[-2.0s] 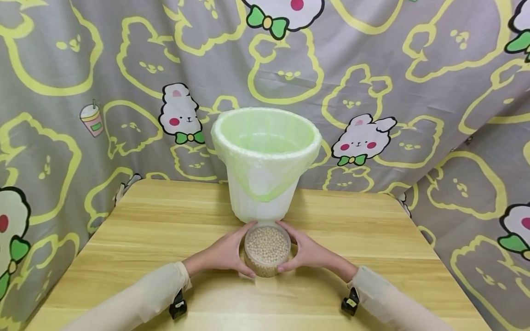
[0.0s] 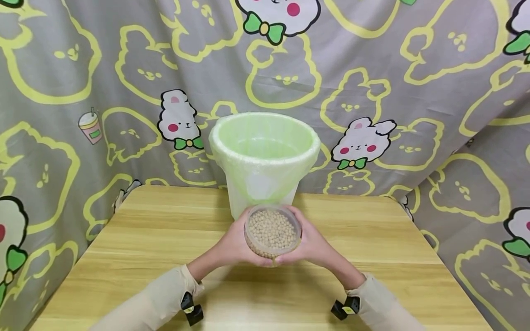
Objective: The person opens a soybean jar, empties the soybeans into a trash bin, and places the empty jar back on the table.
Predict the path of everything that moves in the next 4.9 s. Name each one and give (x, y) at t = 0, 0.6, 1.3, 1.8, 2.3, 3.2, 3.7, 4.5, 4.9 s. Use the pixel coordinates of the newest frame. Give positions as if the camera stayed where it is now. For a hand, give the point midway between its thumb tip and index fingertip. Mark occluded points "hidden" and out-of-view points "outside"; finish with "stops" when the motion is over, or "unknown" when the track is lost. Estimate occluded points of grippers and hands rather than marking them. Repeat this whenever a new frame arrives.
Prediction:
clear plastic jar: (272, 235) (272, 236) (271, 235) (271, 236) (266, 237) (263, 230) stops
round clear plastic lid: (272, 230) (275, 230) (275, 227) (277, 228) (294, 223) (306, 237) (306, 241) (308, 243) (312, 245)
soybeans: (272, 233) (272, 233) (271, 233) (271, 234) (266, 235) (264, 227) stops
left hand: (269, 236) (273, 236) (273, 233) (273, 235) (267, 236) (261, 229) stops
right hand: (279, 233) (272, 231) (269, 229) (270, 232) (286, 227) (301, 238) (301, 244) (301, 246) (305, 214)

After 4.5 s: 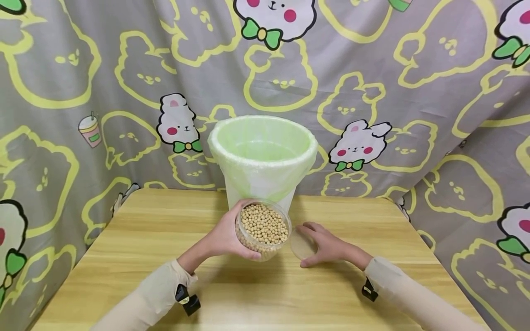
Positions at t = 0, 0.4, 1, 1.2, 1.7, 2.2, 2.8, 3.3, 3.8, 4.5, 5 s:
clear plastic jar: (263, 230) (259, 229) (257, 226) (250, 211) (214, 141) (200, 118) (194, 108) (201, 107) (208, 108) stops
soybeans: (263, 227) (260, 226) (258, 222) (250, 208) (214, 138) (201, 115) (196, 109) (204, 109) (210, 113) (214, 114) (215, 117)
left hand: (260, 229) (258, 228) (254, 223) (245, 212) (212, 138) (197, 113) (192, 104) (199, 104) (203, 105) (206, 103) (209, 106)
right hand: (300, 247) (303, 215) (294, 164) (291, 164) stops

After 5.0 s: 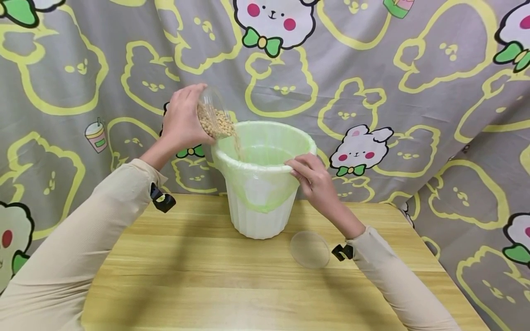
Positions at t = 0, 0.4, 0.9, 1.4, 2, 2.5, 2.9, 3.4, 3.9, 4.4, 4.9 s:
clear plastic jar: (211, 114) (212, 116) (213, 117) (214, 117) (215, 117) (219, 119) (223, 119) (229, 123) (233, 126) (234, 124) (237, 113)
soybeans: (215, 122) (218, 127) (221, 130) (221, 131) (221, 131) (223, 133) (230, 138) (233, 144) hidden hidden hidden
left hand: (210, 112) (212, 114) (214, 115) (216, 115) (217, 116) (221, 116) (223, 118) (228, 112) (231, 116) (233, 113) (235, 102)

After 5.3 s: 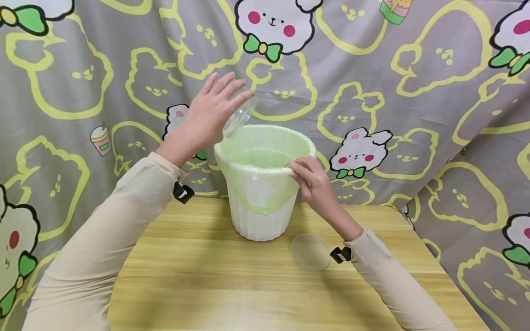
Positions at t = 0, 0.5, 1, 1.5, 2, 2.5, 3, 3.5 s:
clear plastic jar: (236, 112) (232, 103) (232, 114) (244, 168) (256, 215) (266, 245) (267, 258) (267, 259)
left hand: (234, 106) (229, 95) (227, 114) (235, 164) (248, 214) (258, 243) (259, 253) (259, 257)

